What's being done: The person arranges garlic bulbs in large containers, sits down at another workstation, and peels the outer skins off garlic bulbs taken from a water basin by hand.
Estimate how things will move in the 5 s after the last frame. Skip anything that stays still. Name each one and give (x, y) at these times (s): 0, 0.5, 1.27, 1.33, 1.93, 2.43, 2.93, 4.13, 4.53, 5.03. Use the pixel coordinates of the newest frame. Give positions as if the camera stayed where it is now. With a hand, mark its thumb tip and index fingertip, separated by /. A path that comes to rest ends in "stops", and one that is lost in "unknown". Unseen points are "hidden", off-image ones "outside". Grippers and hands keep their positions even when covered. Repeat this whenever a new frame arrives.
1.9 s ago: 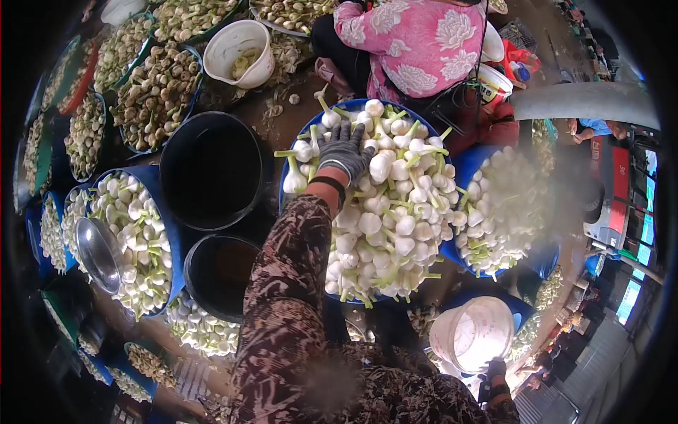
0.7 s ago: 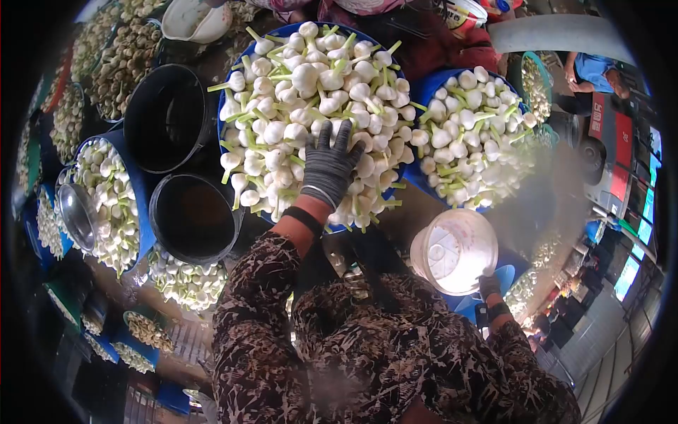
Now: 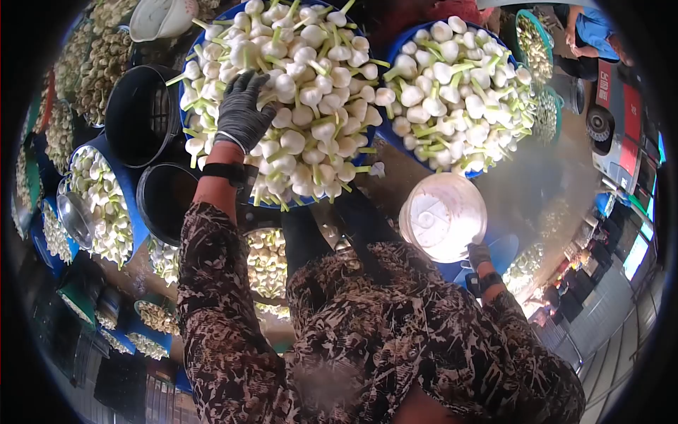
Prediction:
white plastic bucket with red print: (443, 217) (442, 217) (450, 210) (453, 206) (459, 200) (450, 211) (442, 212) (454, 202) (453, 206) (452, 211)
left hand: (270, 106)/(268, 77) (363, 220)/(362, 210) (329, 192)/(324, 169) (304, 179)/(284, 158) (271, 177)/(262, 173) (209, 130)/(202, 128) (208, 132)/(187, 135) (240, 210)/(236, 209) (239, 202)/(236, 202) (234, 201)/(232, 202)
right hand: (465, 245)/(468, 241) (465, 241)/(472, 239) (469, 239)/(471, 232) (477, 240)/(476, 232) (487, 233)/(486, 229) (477, 244)/(478, 241) (469, 246)/(469, 241) (439, 212)/(444, 210) (436, 208)/(441, 209) (432, 196)/(437, 198)

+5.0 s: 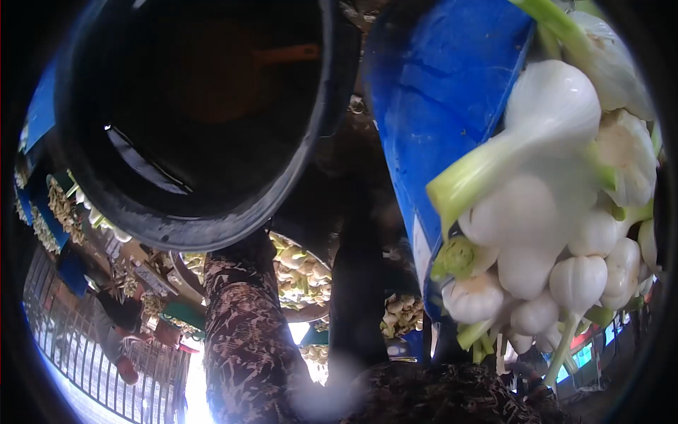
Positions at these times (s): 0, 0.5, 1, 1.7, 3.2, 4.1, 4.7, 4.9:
white plastic bucket with red print: (504, 350) (498, 350) (504, 353) (500, 355) (485, 353) (483, 350) (477, 355) (472, 352)
left hand: (258, 146)/(252, 142) (313, 172)/(314, 173) (575, 326)/(640, 262) unknown
right hand: (504, 331)/(503, 332) (500, 370)/(498, 371) (506, 386)/(502, 390) (496, 387)/(492, 389) (461, 405)/(469, 397) (472, 385)/(469, 385) (467, 390)/(465, 388) (462, 389)/(459, 386)

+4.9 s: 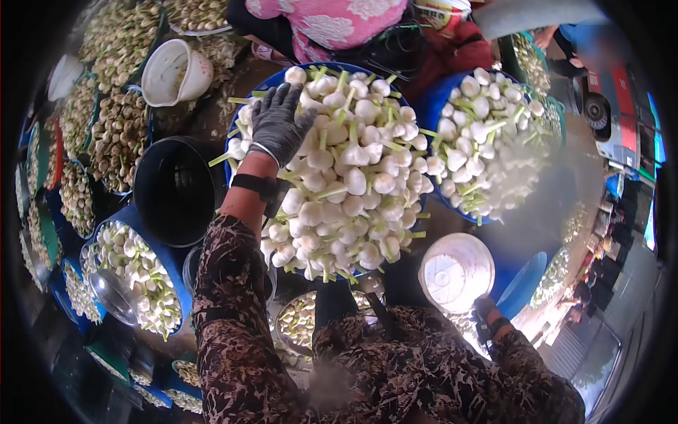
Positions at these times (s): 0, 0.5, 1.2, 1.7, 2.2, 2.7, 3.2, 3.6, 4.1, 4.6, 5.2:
white plastic bucket with red print: (457, 272) (456, 271) (457, 271) (458, 267) (455, 262) (450, 265) (460, 268) (525, 282) (612, 226) (554, 177) (310, 337)
left hand: (310, 115)/(296, 88) (375, 103)/(374, 84) (390, 80)/(386, 78) (409, 106)/(411, 105) (260, 96)/(256, 83) (277, 93)/(257, 95) (288, 149)/(275, 139) (325, 274)/(326, 261) (339, 320)/(344, 308) (328, 366)/(332, 361) (418, 371)/(418, 364)
right hand: (473, 300)/(472, 299) (471, 298)/(469, 298) (470, 298)/(468, 298) (473, 294)/(471, 296) (473, 287)/(476, 285) (468, 289)/(472, 287) (482, 297)/(482, 294) (534, 274)/(533, 273) (598, 253)/(595, 249) (584, 228)/(582, 207) (358, 328)/(339, 318)

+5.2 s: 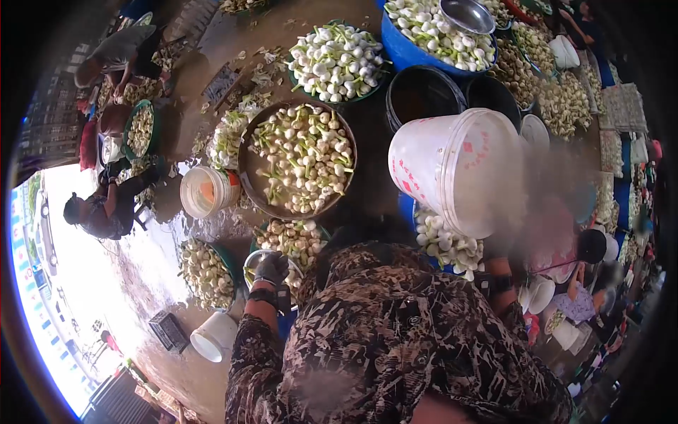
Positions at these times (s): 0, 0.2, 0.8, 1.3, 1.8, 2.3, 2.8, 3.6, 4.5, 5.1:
white plastic bucket with red print: (458, 172) (460, 142) (414, 58) (391, 20) (387, 12) outside outside (146, 89) (150, 165) (169, 184)
left hand: (275, 251)/(281, 251) (266, 252)/(274, 250) (261, 231)/(254, 235) (238, 206)/(238, 211) (226, 132)/(228, 134) (190, 95)/(195, 96) (201, 44)/(206, 49) (193, 52)/(194, 54) (188, 152)/(201, 159) (215, 199)/(220, 202)
right hand: (491, 214)/(487, 203) (482, 188)/(493, 175) (455, 66)/(455, 66) (431, 18)/(430, 19) (419, 6)/(421, 8) outside outside (135, 64)/(136, 67) (138, 152)/(141, 147) (164, 175)/(166, 173)

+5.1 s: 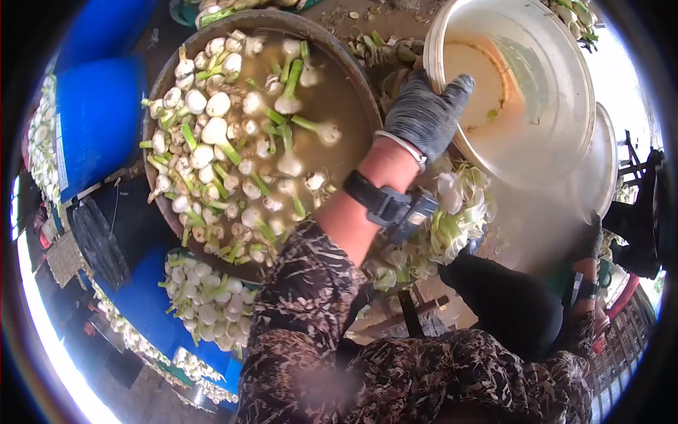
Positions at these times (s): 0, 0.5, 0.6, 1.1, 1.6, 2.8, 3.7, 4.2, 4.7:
white plastic bucket with red print: (581, 175) (560, 164) (559, 164) (570, 192) stops
white bucket with green and orange label: (506, 93) (514, 81) stops
garlic bulb with green stem: hidden hidden hidden (342, 245) (387, 313) (405, 350) (390, 327) hidden hidden
left hand: (444, 86)/(432, 74) (331, 151)/(319, 142) (323, 171)/(319, 161) (346, 260)/(345, 221) (403, 317)/(390, 291) (417, 374)/(425, 344) (371, 339)/(393, 309) (343, 328)/(380, 312) (335, 272)/(330, 243)
right hand: (585, 205)/(579, 208) (583, 207)/(573, 216) (588, 212)/(582, 219) (456, 312)/(455, 295) (419, 316)/(427, 310) (419, 335)/(422, 330) (416, 333)/(422, 309) (372, 219)/(378, 198) (350, 226)/(347, 218)

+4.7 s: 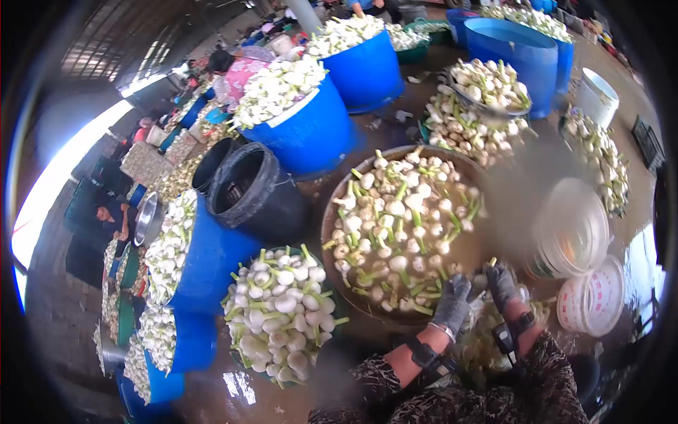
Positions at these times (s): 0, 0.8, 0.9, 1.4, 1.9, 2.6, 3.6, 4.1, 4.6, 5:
garlic bulb with green stem: (479, 282) (517, 305) (516, 306) (512, 294) (514, 307) (517, 313) (519, 316) (517, 325) (517, 333) (516, 321)
left hand: (471, 284)/(470, 273) (515, 311)/(515, 304) (514, 312)/(515, 299) (514, 303)/(515, 283) (511, 311)/(511, 293) (517, 318)/(520, 302) (520, 319)/(524, 309) (526, 333)/(529, 316) (521, 343)/(525, 327) (515, 337)/(526, 309)
right hand: (480, 274)/(477, 272) (529, 314)/(535, 313) (529, 309)/(533, 310) (547, 297)/(549, 294) (531, 315)/(536, 309) (545, 308)/(549, 302) (558, 305)/(560, 303) (524, 327)/(527, 323) stops

